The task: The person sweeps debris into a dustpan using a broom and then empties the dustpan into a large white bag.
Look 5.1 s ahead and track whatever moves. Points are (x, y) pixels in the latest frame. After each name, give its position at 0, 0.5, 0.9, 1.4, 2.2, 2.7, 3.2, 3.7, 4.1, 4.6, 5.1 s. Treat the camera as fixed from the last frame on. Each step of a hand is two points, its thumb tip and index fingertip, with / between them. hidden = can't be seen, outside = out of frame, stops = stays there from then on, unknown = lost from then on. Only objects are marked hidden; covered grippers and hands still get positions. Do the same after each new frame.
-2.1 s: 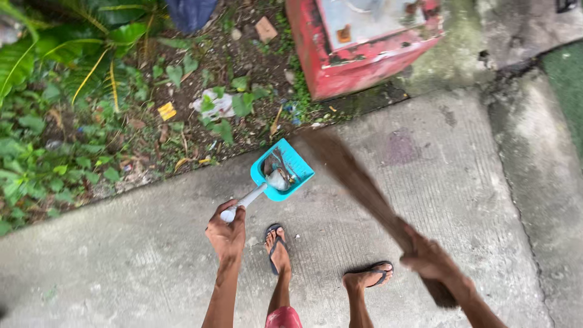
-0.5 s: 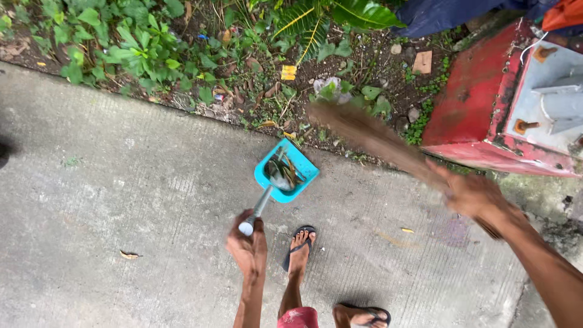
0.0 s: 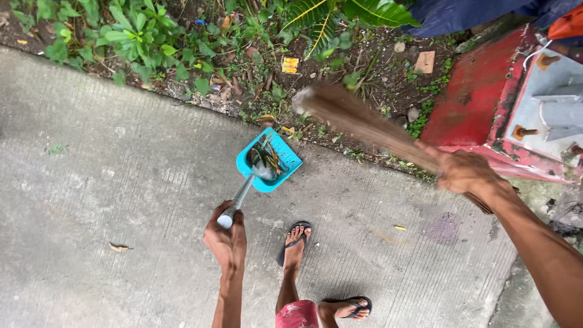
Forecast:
turquoise dustpan with long white handle: (267, 164) (264, 171) (272, 177) (269, 200) (302, 227) (273, 213) (215, 166) (213, 147) (209, 139) (168, 137) (133, 139)
brown stick broom: (387, 138) (364, 186) (339, 184) (326, 225) (327, 272) (299, 289) (317, 232) (316, 185) (327, 158) (303, 131) (256, 138)
crumpled white plastic scrap: (302, 100) (301, 121) (281, 133) (267, 169) (288, 192) (278, 192) (245, 159) (238, 148) (238, 140) (210, 135) (185, 140)
left hand: (238, 212)/(233, 203) (235, 209)/(232, 202) (246, 212)/(242, 205) (235, 219)/(232, 211) (254, 236)/(256, 228) (221, 230)/(224, 222) (173, 189)/(173, 180) (174, 175)/(170, 167) (159, 185)/(157, 175) (132, 184)/(127, 178) (103, 184)/(101, 179)
right hand: (439, 182)/(414, 146) (425, 222)/(392, 188) (380, 224)/(364, 189) (353, 280)/(348, 240) outside/(342, 304) (273, 315)/(273, 313) (281, 260)/(279, 263) (302, 223)/(302, 228) (340, 199)/(347, 187) (327, 157)/(338, 147) (280, 163)/(286, 152)

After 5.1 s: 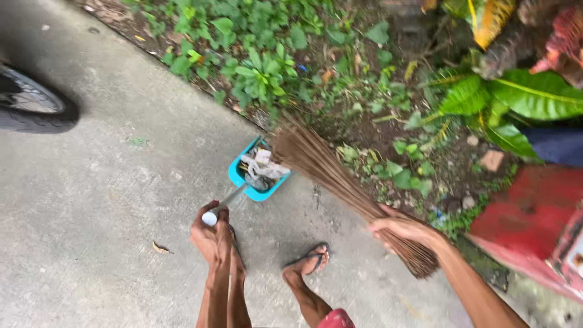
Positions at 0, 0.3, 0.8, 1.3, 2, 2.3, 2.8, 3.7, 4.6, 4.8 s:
turquoise dustpan with long white handle: (258, 172) (241, 170) (216, 177) (180, 171) (199, 181) (199, 185) (187, 183) (94, 163) (118, 174) (166, 195)
brown stick broom: (351, 193) (328, 168) (312, 180) (283, 147) (267, 233) (263, 251) (278, 204) (223, 227) (185, 265) (216, 303)
crumpled white plastic scrap: (264, 165) (249, 163) (224, 170) (189, 164) (210, 175) (207, 180) (198, 176) (106, 155) (125, 166) (177, 188)
left hand: (225, 207)/(221, 201) (216, 207)/(211, 202) (183, 215)/(179, 209) (149, 210)/(148, 206) (164, 218)/(164, 208) (144, 223)/(145, 212) (141, 217)/(141, 208) (54, 198)/(58, 189) (45, 224)/(50, 213) (68, 250)/(66, 239)
right hand: (371, 224)/(377, 214) (335, 194)/(341, 199) (314, 208)/(328, 203) (279, 178)/(295, 175) (261, 262)/(257, 269) (259, 311)/(279, 281) (278, 240)/(281, 240) (211, 284)/(233, 261) outside/(186, 313) outside

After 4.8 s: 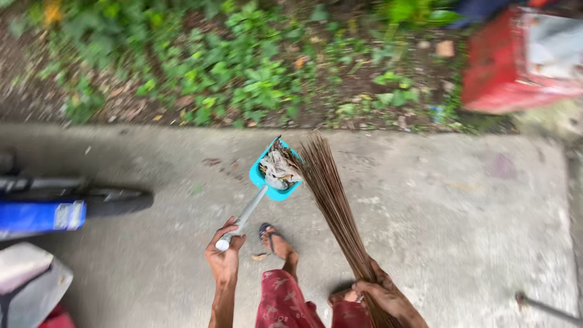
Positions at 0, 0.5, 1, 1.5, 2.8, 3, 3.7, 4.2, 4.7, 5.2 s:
turquoise dustpan with long white handle: (276, 173) (454, 205) outside outside outside outside outside outside outside outside
brown stick broom: (344, 226) (491, 292) outside outside outside outside outside outside outside outside
crumpled white plastic scrap: (280, 165) (462, 197) outside outside outside outside outside outside outside outside
left hand: (241, 239)/(238, 230) (376, 236)/(381, 230) (542, 243)/(546, 237) outside outside outside outside outside outside outside
right hand: (357, 285)/(366, 260) outside/(493, 326) outside outside outside outside outside outside outside outside

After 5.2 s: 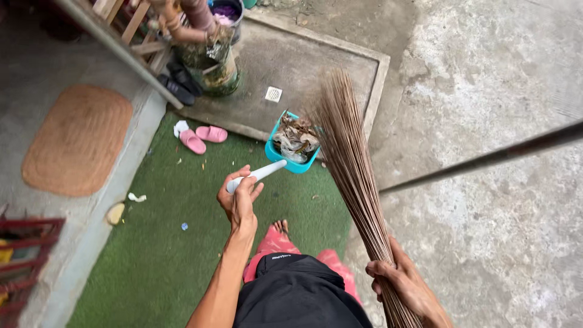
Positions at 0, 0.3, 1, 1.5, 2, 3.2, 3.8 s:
turquoise dustpan with long white handle: (292, 147) (306, 54) outside outside outside outside outside
brown stick broom: (363, 200) (378, 79) outside outside outside outside outside
crumpled white plastic scrap: (293, 141) (307, 48) outside outside outside outside outside
left hand: (250, 179)/(247, 174) (264, 84)/(261, 79) outside outside outside outside outside
right hand: (375, 263)/(383, 237) (382, 142)/(388, 132) outside outside outside outside outside

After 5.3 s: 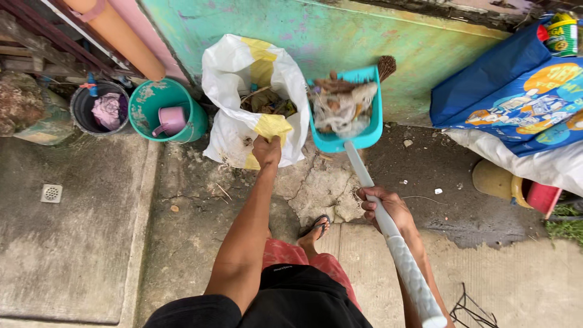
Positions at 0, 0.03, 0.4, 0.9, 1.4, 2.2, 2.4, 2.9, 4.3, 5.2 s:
turquoise dustpan with long white handle: (346, 113) (345, 107) (314, 65) (270, 90) (240, 81) (329, 75) (373, 120) (385, 162) (343, 151) (316, 166)
brown stick broom: (384, 73) (384, 73) (384, 73) (384, 73) (384, 73) (384, 73) (384, 73) (384, 73) (372, 85) (353, 92)
large white sack with yellow stripe: (255, 100) (254, 102) (253, 109) (244, 121) (250, 111) (233, 126) stops
crumpled white plastic scrap: (347, 106) (346, 101) (315, 56) (260, 89) hidden hidden hidden hidden hidden hidden
left hand: (277, 136)/(273, 135) (277, 137)/(273, 136) (276, 135)/(280, 144) (266, 138)/(281, 148) (261, 146)/(271, 157) (300, 161)/(303, 172) (325, 176)/(322, 184) (325, 178)/(324, 181) (358, 146)/(344, 131) (300, 119)/(293, 123)
right hand: (369, 189)/(364, 188) (371, 189)/(366, 187) (366, 178)/(363, 156) (311, 159)/(325, 129) (295, 170)/(294, 128) (337, 158)/(342, 146) (371, 163)/(357, 160) (396, 169)/(389, 171) (375, 86)/(358, 97) (364, 87)/(346, 92)

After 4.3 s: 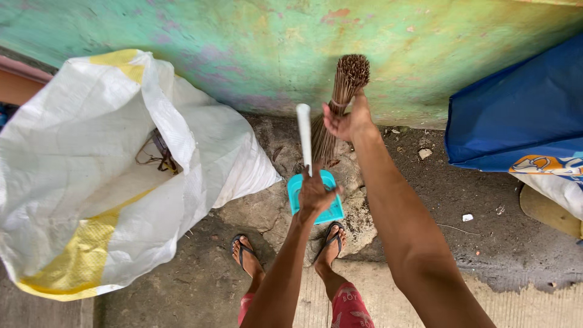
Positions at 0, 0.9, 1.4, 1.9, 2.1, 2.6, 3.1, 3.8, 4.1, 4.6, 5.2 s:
turquoise dustpan with long white handle: (314, 193) (294, 195) (293, 186) (285, 219) (284, 221) (264, 231) (262, 232) (242, 243) (241, 248) (238, 253) (230, 256)
brown stick broom: (337, 108) (296, 117) (319, 158) (361, 224) (366, 254) (385, 220) (366, 217) (300, 179) (324, 217) (313, 273) (310, 295)
left hand: (336, 184)/(316, 161) (270, 133)/(264, 136) (272, 172)/(270, 174) (256, 245)/(257, 248) (275, 246)/(274, 243) (270, 266)/(267, 254) (253, 266)/(249, 263) (245, 286)/(240, 280) (237, 287)/(233, 282) (234, 287)/(230, 280) (216, 292)/(213, 284)
right hand: (360, 93)/(335, 110) (341, 97)/(315, 104) (346, 148)/(328, 151) (370, 236)/(356, 238) (368, 255)/(369, 263) (388, 231)/(390, 242) (405, 242)/(406, 231) (358, 194)/(360, 165) (396, 212)/(386, 187) (375, 294)/(374, 254) (357, 323)/(359, 282)

